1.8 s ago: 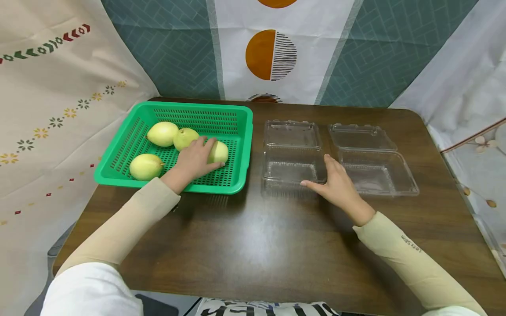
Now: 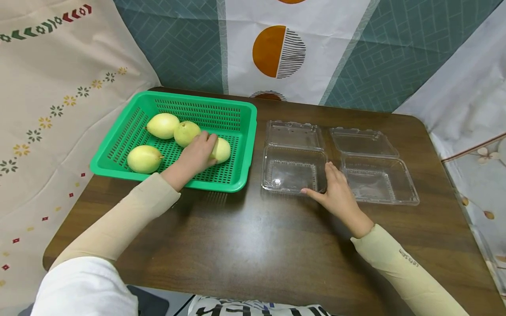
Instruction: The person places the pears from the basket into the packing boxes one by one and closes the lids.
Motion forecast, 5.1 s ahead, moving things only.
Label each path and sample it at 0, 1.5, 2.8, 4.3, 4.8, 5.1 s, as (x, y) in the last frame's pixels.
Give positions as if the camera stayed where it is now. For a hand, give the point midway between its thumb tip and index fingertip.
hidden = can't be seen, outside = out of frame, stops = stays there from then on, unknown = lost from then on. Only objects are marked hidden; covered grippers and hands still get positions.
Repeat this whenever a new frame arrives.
pale yellow pear: (219, 150) (219, 151) (219, 153) (217, 145) (212, 141) (211, 140)
left hand: (213, 151) (214, 152) (215, 157) (211, 148) (208, 142) (207, 141)

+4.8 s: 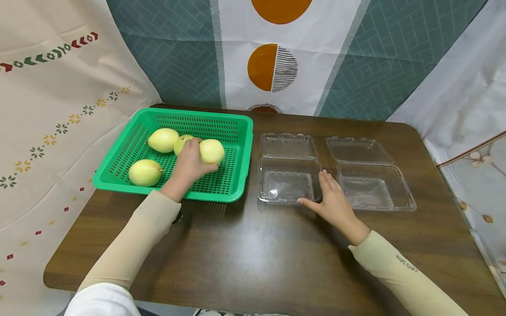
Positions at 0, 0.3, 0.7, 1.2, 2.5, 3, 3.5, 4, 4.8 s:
pale yellow pear: (210, 152) (209, 150) (208, 148) (213, 149) (223, 148) (232, 148) (241, 150) (249, 152) (259, 155)
left hand: (206, 153) (205, 152) (204, 149) (209, 150) (220, 148) (228, 148) (238, 150) (245, 153) (256, 156)

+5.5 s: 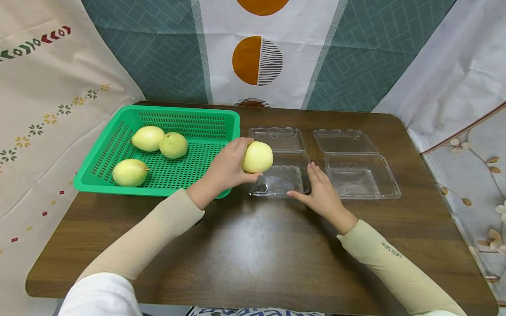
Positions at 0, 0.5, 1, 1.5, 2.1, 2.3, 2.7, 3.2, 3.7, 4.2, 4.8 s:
pale yellow pear: (257, 157) (268, 161) (274, 165) (282, 167) (285, 171) (286, 170) (288, 172) (291, 173) (293, 174) stops
left hand: (254, 159) (265, 162) (271, 165) (279, 168) (283, 171) (283, 171) (285, 173) (288, 172) (291, 174) (291, 176) (293, 179)

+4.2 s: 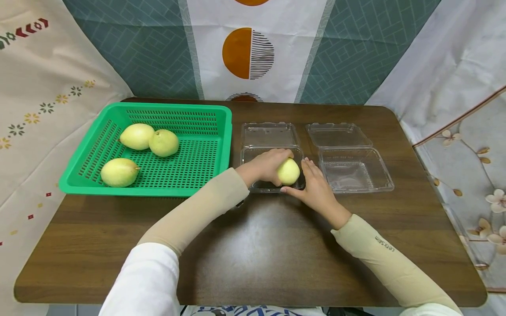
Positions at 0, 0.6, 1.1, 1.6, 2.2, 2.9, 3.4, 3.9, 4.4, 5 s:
left hand: (285, 172) (287, 175) (287, 173) (287, 173) (288, 172) (287, 170) (288, 166) (289, 162) (286, 158) (286, 155)

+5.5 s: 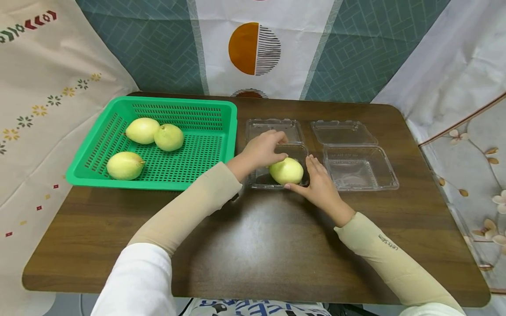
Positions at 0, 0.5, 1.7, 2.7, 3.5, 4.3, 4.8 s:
left hand: (285, 150) (279, 150) (263, 146) (252, 137) (237, 135) (220, 136) (208, 137)

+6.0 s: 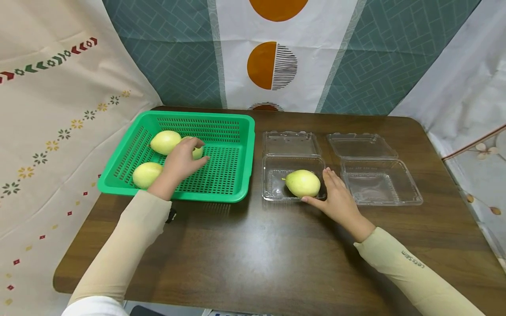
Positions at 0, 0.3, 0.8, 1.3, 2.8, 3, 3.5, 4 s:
left hand: (203, 151) (199, 154) (192, 157) (181, 157) (161, 171) (158, 173) stops

